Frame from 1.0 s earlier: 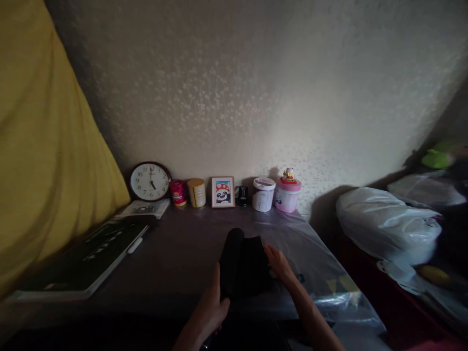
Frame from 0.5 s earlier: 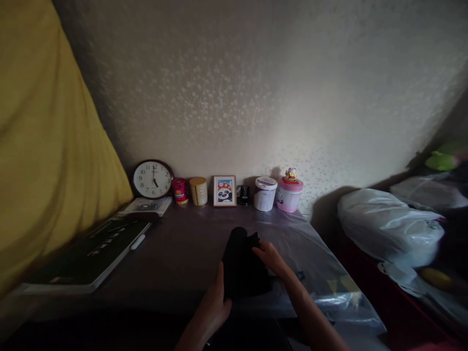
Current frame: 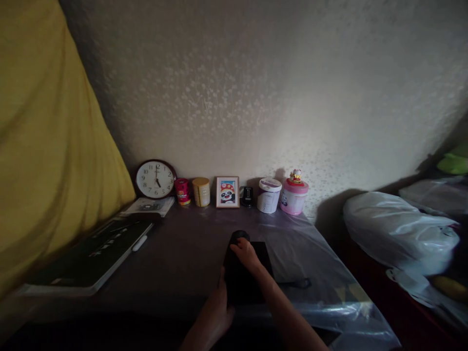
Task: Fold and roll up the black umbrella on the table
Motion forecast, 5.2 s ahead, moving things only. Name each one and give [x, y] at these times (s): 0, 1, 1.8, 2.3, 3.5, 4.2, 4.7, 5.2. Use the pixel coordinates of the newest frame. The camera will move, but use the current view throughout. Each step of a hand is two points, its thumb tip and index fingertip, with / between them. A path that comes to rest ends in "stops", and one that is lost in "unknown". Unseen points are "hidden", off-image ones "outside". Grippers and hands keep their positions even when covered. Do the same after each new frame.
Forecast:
left hand: [229, 307]/[227, 266] [228, 298]/[235, 269] [232, 291]/[234, 264] [229, 302]/[231, 265] [232, 290]/[230, 273] [233, 290]/[238, 270] [234, 290]/[234, 263] [237, 292]/[234, 261]
right hand: [232, 246]/[234, 240] [231, 250]/[226, 251] [271, 253]/[266, 251] [261, 256]/[260, 251] [225, 253]/[223, 262] [231, 251]/[225, 254] [240, 229]/[236, 229] unknown

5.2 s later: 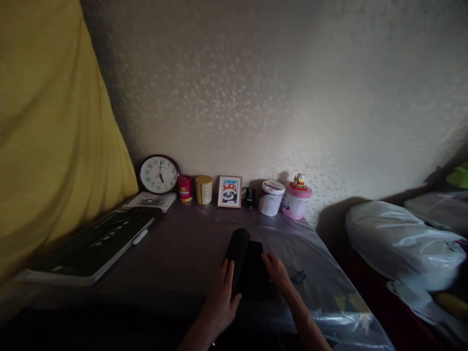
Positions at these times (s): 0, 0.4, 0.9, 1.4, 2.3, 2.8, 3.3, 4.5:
left hand: [234, 294]/[233, 262] [228, 301]/[230, 262] [227, 301]/[229, 263] [228, 300]/[229, 265] [230, 292]/[235, 270] [232, 291]/[234, 263] [232, 287]/[234, 262] [224, 292]/[225, 261]

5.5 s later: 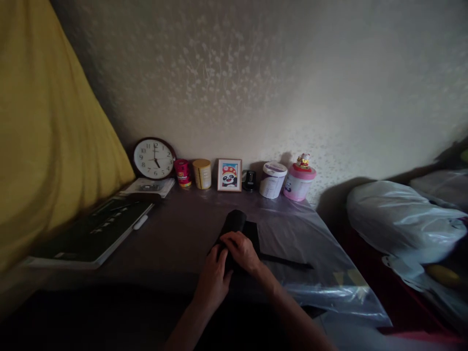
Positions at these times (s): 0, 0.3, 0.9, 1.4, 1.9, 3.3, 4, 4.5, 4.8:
left hand: [226, 268]/[230, 248] [227, 268]/[227, 243] [227, 269]/[227, 243] [229, 267]/[227, 242] [228, 266]/[225, 242] [226, 265]/[224, 243] [224, 264]/[220, 244] stops
right hand: [225, 238]/[220, 239] [227, 235]/[221, 234] [238, 213]/[234, 213] [254, 230]/[252, 231] [239, 233]/[242, 224] [229, 240]/[221, 238] [227, 217]/[222, 218] [254, 221]/[250, 224] [245, 227]/[245, 227]

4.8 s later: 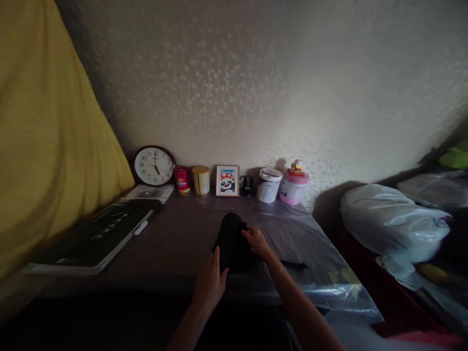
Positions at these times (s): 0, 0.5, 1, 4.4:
left hand: [223, 266]/[218, 247] [224, 267]/[218, 248] [224, 267]/[219, 247] [247, 290]/[242, 272]
right hand: [243, 231]/[244, 230] [236, 234]/[238, 227] [235, 229]/[233, 228] [238, 226]/[245, 222]

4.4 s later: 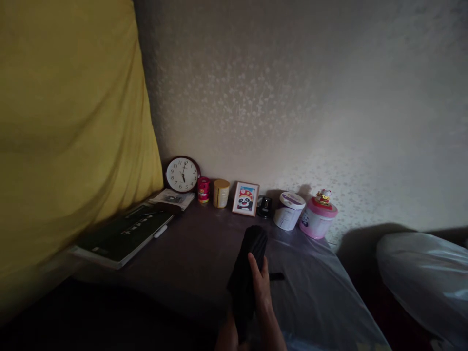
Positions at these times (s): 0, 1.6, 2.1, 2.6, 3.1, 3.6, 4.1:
black folding umbrella: [246, 275] [252, 280] [254, 282] [252, 283] [250, 279] [246, 278] [243, 277]
left hand: [251, 335]/[248, 309] [253, 342]/[250, 292] [249, 341]/[245, 294] [250, 339]/[245, 291] [246, 310]/[233, 273] [231, 311]/[239, 278] [232, 310]/[241, 281]
right hand: [251, 255]/[258, 250] [260, 261]/[255, 260] [259, 262]/[255, 260] [257, 265]/[252, 263] [252, 267]/[252, 262] [247, 275]/[248, 263] [253, 277]/[252, 278]

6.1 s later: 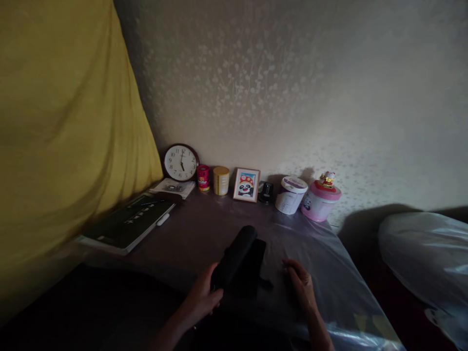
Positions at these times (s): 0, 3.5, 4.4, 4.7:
black folding umbrella: [238, 259] [268, 266] stops
left hand: [219, 288]/[221, 264] [245, 293]/[254, 266] [244, 297]/[246, 261] [241, 290]/[249, 269]
right hand: [287, 267]/[283, 262] [322, 291]/[323, 293] [280, 242]/[268, 237] [261, 240]/[254, 240]

